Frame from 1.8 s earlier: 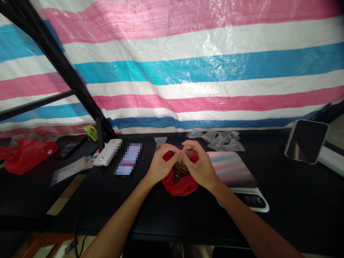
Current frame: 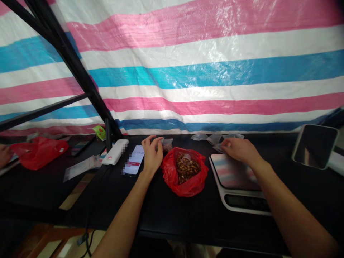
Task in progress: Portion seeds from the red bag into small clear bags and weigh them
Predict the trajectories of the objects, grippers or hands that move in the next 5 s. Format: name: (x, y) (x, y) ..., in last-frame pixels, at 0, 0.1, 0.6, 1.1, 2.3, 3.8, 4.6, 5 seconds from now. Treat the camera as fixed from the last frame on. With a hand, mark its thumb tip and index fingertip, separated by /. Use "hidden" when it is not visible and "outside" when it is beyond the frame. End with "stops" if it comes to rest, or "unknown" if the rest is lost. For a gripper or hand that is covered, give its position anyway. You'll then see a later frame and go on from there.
empty small clear bag: (223, 145) (221, 142) (183, 153) (176, 151) (172, 156) (174, 157) (173, 155) (173, 154)
red plastic bag of seeds: (185, 172) (185, 172) (185, 172) (185, 172) (185, 173) (188, 164) stops
small clear plastic scoop: (186, 159) (186, 159) hidden hidden (196, 162) (195, 158) (191, 162) (189, 163)
left hand: (159, 142)/(163, 138) (163, 142)/(166, 140) (187, 157)/(186, 146) (170, 141)/(175, 142) (172, 159)/(172, 158) (183, 162)/(179, 149) (183, 159)/(178, 148) (183, 158)/(179, 149)
right hand: (222, 145)/(223, 146) (220, 141)/(222, 143) (187, 154)/(187, 158) (186, 159)/(184, 159) (197, 163)/(191, 158) (200, 161)/(193, 156) (192, 163)/(188, 157) (188, 164)/(187, 160)

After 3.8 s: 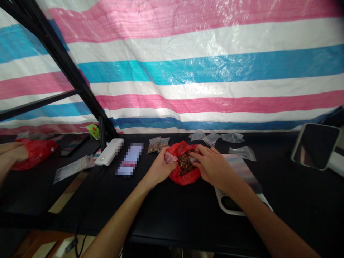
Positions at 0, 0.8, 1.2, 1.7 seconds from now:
small clear plastic scoop: (192, 158) (188, 162) (186, 163) (186, 150)
left hand: (180, 162)/(176, 149) (179, 159)/(174, 148) (180, 158)/(175, 148) (172, 154)/(169, 146)
right hand: (197, 162)/(190, 156) (189, 163)/(185, 157) (185, 164)/(183, 160) (189, 153)/(186, 146)

